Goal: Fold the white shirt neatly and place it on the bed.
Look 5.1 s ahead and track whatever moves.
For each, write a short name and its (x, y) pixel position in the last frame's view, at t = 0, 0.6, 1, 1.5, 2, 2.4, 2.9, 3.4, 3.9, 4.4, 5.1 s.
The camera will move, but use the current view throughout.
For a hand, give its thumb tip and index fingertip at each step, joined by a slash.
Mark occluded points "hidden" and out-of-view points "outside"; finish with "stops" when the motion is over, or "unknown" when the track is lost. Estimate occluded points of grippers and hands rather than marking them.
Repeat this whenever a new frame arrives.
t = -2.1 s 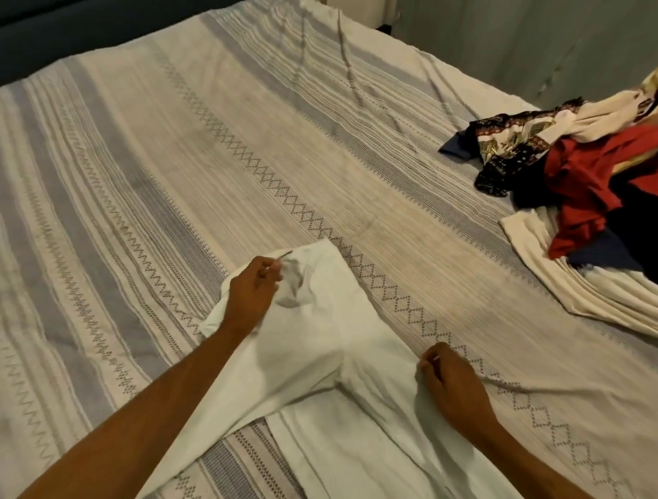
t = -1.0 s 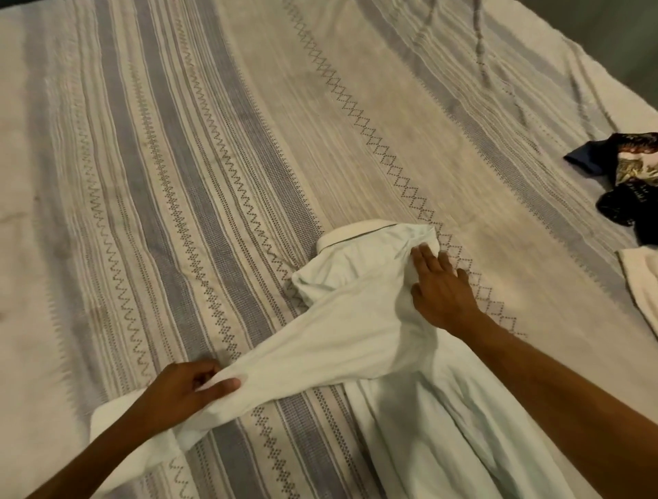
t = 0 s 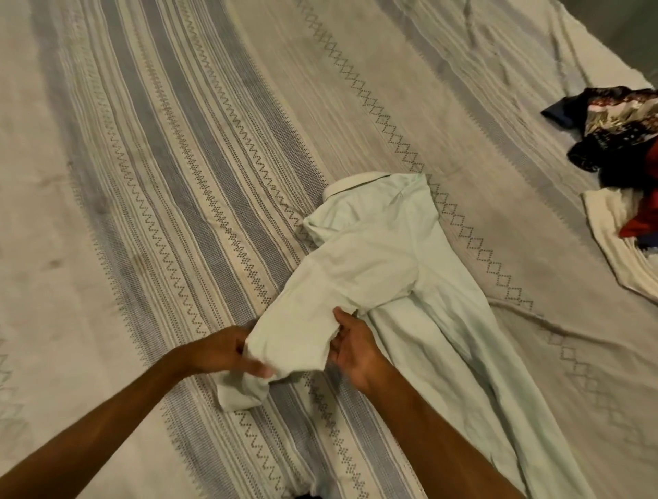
white long-sleeved shirt: (411, 314) (408, 297) (405, 292) (404, 286) (400, 284) (404, 286) (400, 292) (418, 308) (416, 317) (411, 312) (432, 350)
left hand: (272, 362)/(270, 359) (241, 365)/(239, 370) (284, 268)/(288, 245) (332, 214)/(330, 212) (327, 212)/(335, 205) (419, 200)/(401, 200) (388, 200)/(377, 209) (412, 228)/(395, 235) (399, 208)/(398, 217) (405, 225)/(385, 229) (443, 371)/(461, 346)
right hand: (330, 312)/(325, 309) (322, 341)/(323, 350) (365, 305)/(368, 310) (367, 275)/(375, 253) (394, 257)/(401, 240) (421, 293)/(437, 257) (428, 308)/(436, 278) (463, 330)/(471, 321) (443, 308)/(454, 295) (444, 359)/(450, 323) outside/(563, 467)

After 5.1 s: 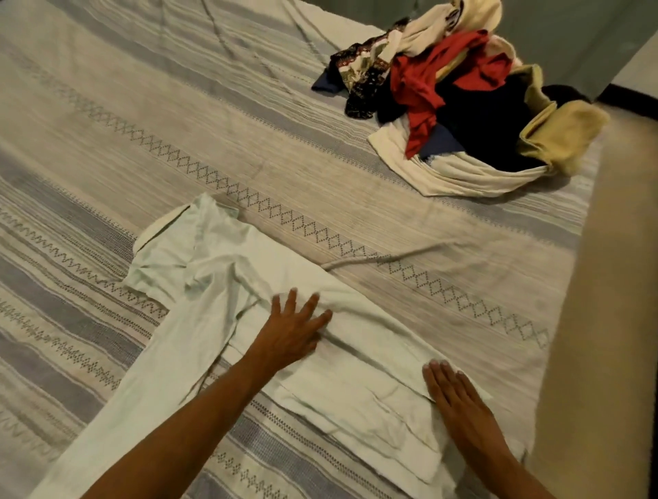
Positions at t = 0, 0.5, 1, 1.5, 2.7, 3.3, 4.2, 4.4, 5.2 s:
white long-sleeved shirt: (293, 334) (291, 331) (293, 329) (291, 321) (258, 314) (265, 322) (260, 329) (278, 327) (283, 336)
left hand: (312, 346)/(321, 315) (362, 363)/(373, 344) (391, 361)/(403, 341) (384, 397)/(407, 370) (158, 354)/(157, 352) (142, 422)/(152, 415) (163, 375)/(165, 385) (179, 320)/(195, 353) (234, 343)/(244, 352)
right hand: (456, 409)/(432, 367) (458, 416)/(461, 376) (464, 378)/(462, 358) (491, 376)/(485, 366) (220, 318)/(220, 327) (242, 355)/(257, 339) unknown

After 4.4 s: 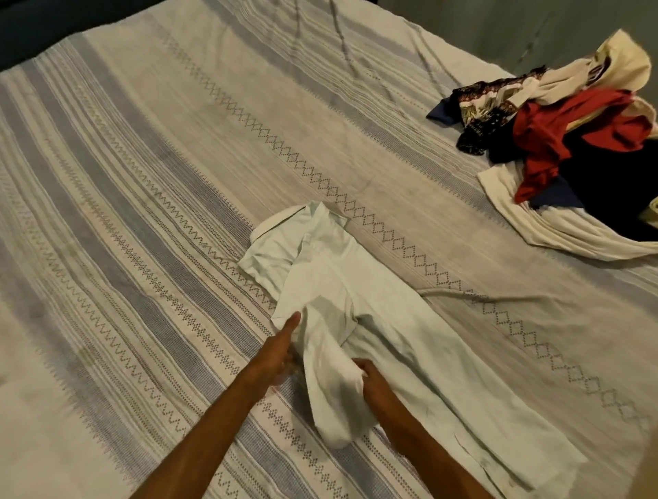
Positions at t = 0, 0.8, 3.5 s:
left hand: (304, 316)/(304, 348) (346, 350)/(349, 359) unknown
right hand: (353, 367)/(346, 363) (341, 414)/(374, 375) unknown

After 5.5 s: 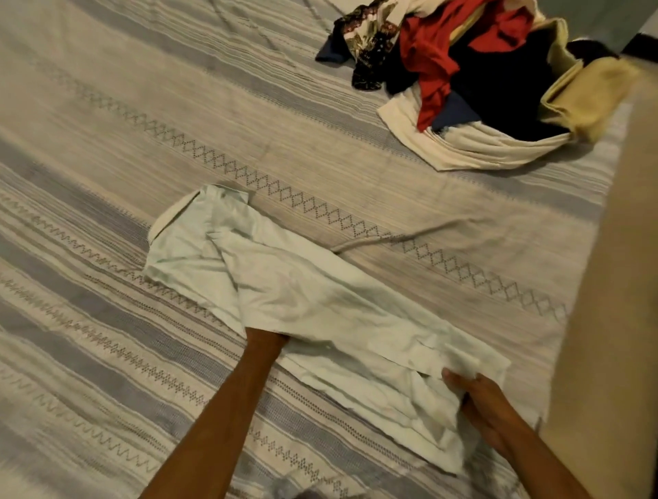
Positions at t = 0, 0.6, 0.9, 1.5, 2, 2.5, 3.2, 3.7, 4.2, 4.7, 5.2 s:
white long-sleeved shirt: (319, 314) (317, 313) (317, 314) (321, 322) (328, 320) (328, 322) (266, 288) (259, 285) (258, 283) (255, 284) (264, 285)
right hand: (443, 375)/(440, 367) (470, 388)/(472, 392) (496, 364)/(504, 370) (438, 356)/(461, 328) (480, 385)/(484, 368) (461, 389)/(468, 377) (306, 281)/(348, 248) (270, 268)/(306, 243) (249, 264)/(282, 242) (338, 267)/(370, 253) (319, 318)/(325, 316)

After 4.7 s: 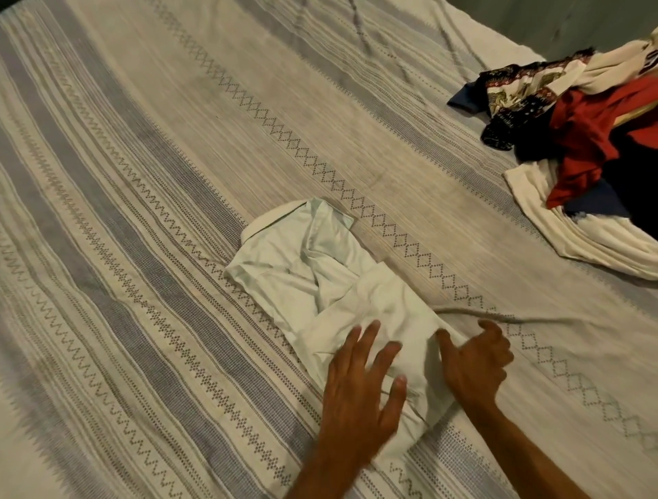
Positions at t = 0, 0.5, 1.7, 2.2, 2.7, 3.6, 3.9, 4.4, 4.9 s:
white long-sleeved shirt: (347, 324) (354, 328) (403, 377) (397, 373) (398, 373) (401, 373) (402, 374) (402, 368) (403, 377)
left hand: (405, 377)/(402, 345) (376, 324)/(370, 288) (424, 411)/(418, 404) (442, 455)/(429, 442) (444, 468)/(423, 448) (452, 444)/(451, 434) (460, 399)/(449, 402) (430, 400)/(408, 400) (443, 396)/(430, 348)
right hand: (440, 334)/(479, 329) (415, 390)/(412, 385) (488, 477)/(496, 460) (487, 475)/(493, 458) (486, 475)/(493, 457) (489, 475)/(523, 468) outside/(451, 487) outside (500, 444)/(491, 447)

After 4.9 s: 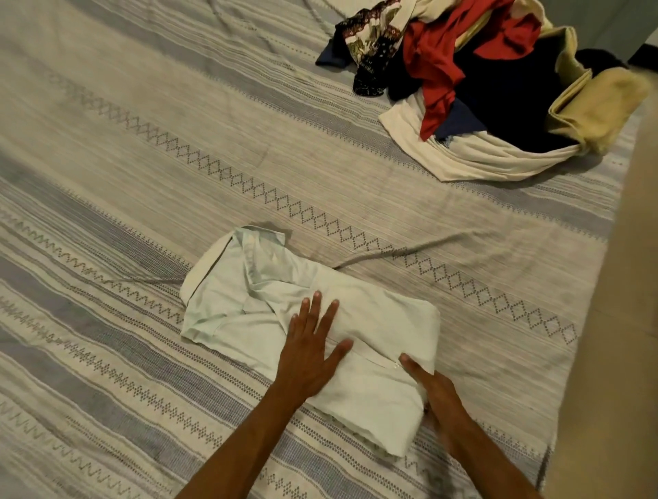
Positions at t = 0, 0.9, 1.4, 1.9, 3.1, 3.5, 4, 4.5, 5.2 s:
white long-sleeved shirt: (311, 331) (236, 298) (245, 302) (258, 318) (207, 225) (234, 276) (244, 275) (216, 259) (230, 270)
right hand: (399, 361)/(402, 367) (247, 237)/(253, 256) (265, 311)/(288, 283) (255, 323)/(278, 287) (226, 293)/(186, 260) (274, 329)/(260, 313) (271, 294)/(279, 291) (244, 266)/(271, 257) (255, 271)/(299, 257)

